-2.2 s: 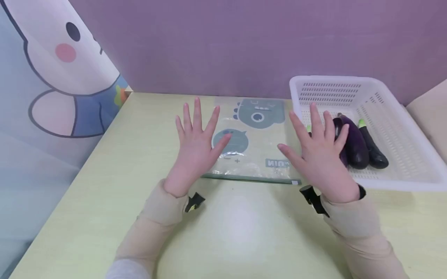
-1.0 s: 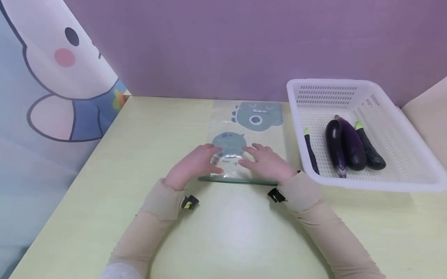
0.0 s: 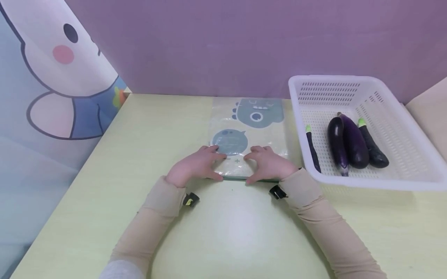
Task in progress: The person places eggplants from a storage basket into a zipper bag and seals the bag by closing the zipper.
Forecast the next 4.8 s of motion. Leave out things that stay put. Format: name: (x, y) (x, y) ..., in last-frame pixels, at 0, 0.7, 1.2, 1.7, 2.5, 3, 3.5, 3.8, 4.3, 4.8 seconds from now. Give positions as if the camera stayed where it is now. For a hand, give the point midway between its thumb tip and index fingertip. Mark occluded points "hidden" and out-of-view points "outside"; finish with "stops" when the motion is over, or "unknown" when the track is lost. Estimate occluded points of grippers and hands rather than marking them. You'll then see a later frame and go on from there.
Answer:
left hand: (223, 168) (222, 165) (222, 165) (222, 165) (223, 160) (222, 150) (222, 145) (225, 141) stops
right hand: (244, 170) (245, 170) (245, 172) (248, 159) (248, 143) stops

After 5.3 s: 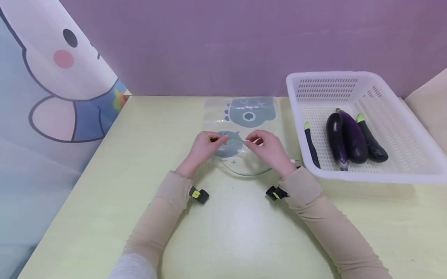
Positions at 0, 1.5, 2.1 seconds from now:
right hand: (246, 141) (248, 144) (257, 135)

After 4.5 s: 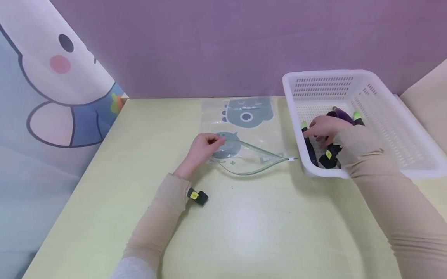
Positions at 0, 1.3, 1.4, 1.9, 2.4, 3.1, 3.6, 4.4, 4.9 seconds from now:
small dark eggplant with green stem: (309, 146) (309, 148) (310, 147) (310, 144) (310, 141) (310, 141) (307, 126) (308, 113) (310, 109)
right hand: (305, 133) (303, 147) (302, 147) (298, 137) (298, 134) (300, 137) (298, 120) (304, 106) (305, 101)

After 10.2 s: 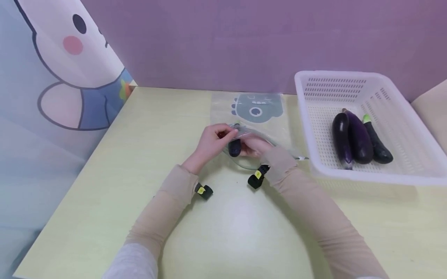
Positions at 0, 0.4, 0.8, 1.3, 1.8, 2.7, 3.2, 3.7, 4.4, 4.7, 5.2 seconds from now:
small dark eggplant with green stem: (235, 141) (232, 138) (226, 132) (224, 131) (225, 132) hidden hidden (219, 129) stops
right hand: (230, 135) (227, 132) (226, 131) (226, 131) (221, 133) unknown

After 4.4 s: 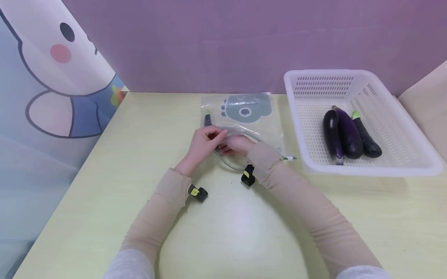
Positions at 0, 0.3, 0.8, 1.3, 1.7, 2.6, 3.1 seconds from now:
right hand: (215, 140) (218, 145) (221, 153) (226, 157) (226, 158) (237, 152) unknown

